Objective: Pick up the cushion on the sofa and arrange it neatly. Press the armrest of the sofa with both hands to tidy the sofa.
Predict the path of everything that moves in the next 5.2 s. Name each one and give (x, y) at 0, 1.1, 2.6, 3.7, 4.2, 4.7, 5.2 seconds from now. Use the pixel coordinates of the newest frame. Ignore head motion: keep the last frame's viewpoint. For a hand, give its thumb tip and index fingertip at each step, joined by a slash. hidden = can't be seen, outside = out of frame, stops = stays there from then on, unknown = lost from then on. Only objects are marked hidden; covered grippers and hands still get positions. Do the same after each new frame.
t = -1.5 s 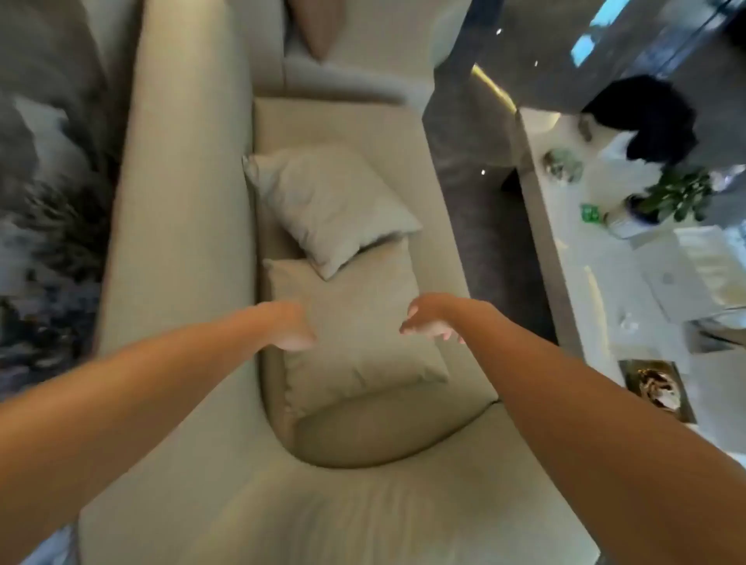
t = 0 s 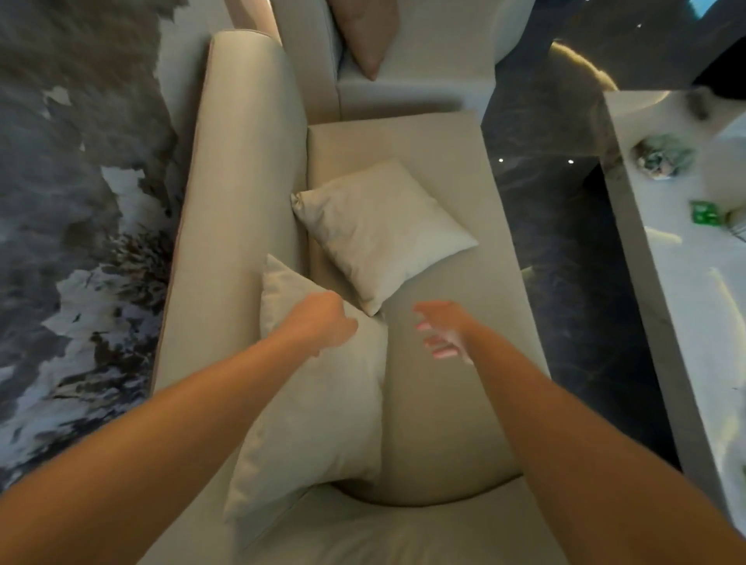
beige cushion: (317, 390) (316, 327) stops
beige cushion: (382, 231) (338, 163) (309, 177) stops
beige sofa with curved armrest: (390, 338) (390, 338) (397, 428) (380, 361) (371, 320) (364, 301) (366, 297)
left hand: (349, 321)/(336, 325) (312, 160)/(309, 141) outside (214, 527)/(170, 499) (190, 449)/(155, 422) (170, 416)/(137, 388) (167, 413)/(135, 386)
right hand: (416, 307)/(411, 312) (341, 192)/(341, 215) outside outside/(348, 532) (279, 513)/(307, 492) (258, 476)/(285, 463) (257, 466)/(286, 446)

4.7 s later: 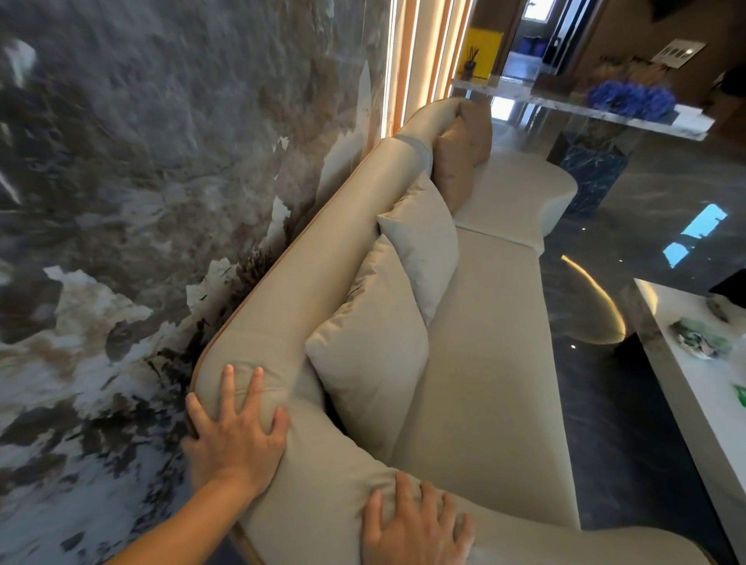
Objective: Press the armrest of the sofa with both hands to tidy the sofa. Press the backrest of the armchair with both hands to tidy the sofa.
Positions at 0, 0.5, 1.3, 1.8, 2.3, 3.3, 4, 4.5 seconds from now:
beige sofa with curved armrest: (431, 384) (428, 384) outside stops
left hand: (284, 406)/(258, 368) (280, 403)/(255, 366) outside unknown
right hand: (364, 504)/(381, 508) (370, 489)/(387, 485) unknown

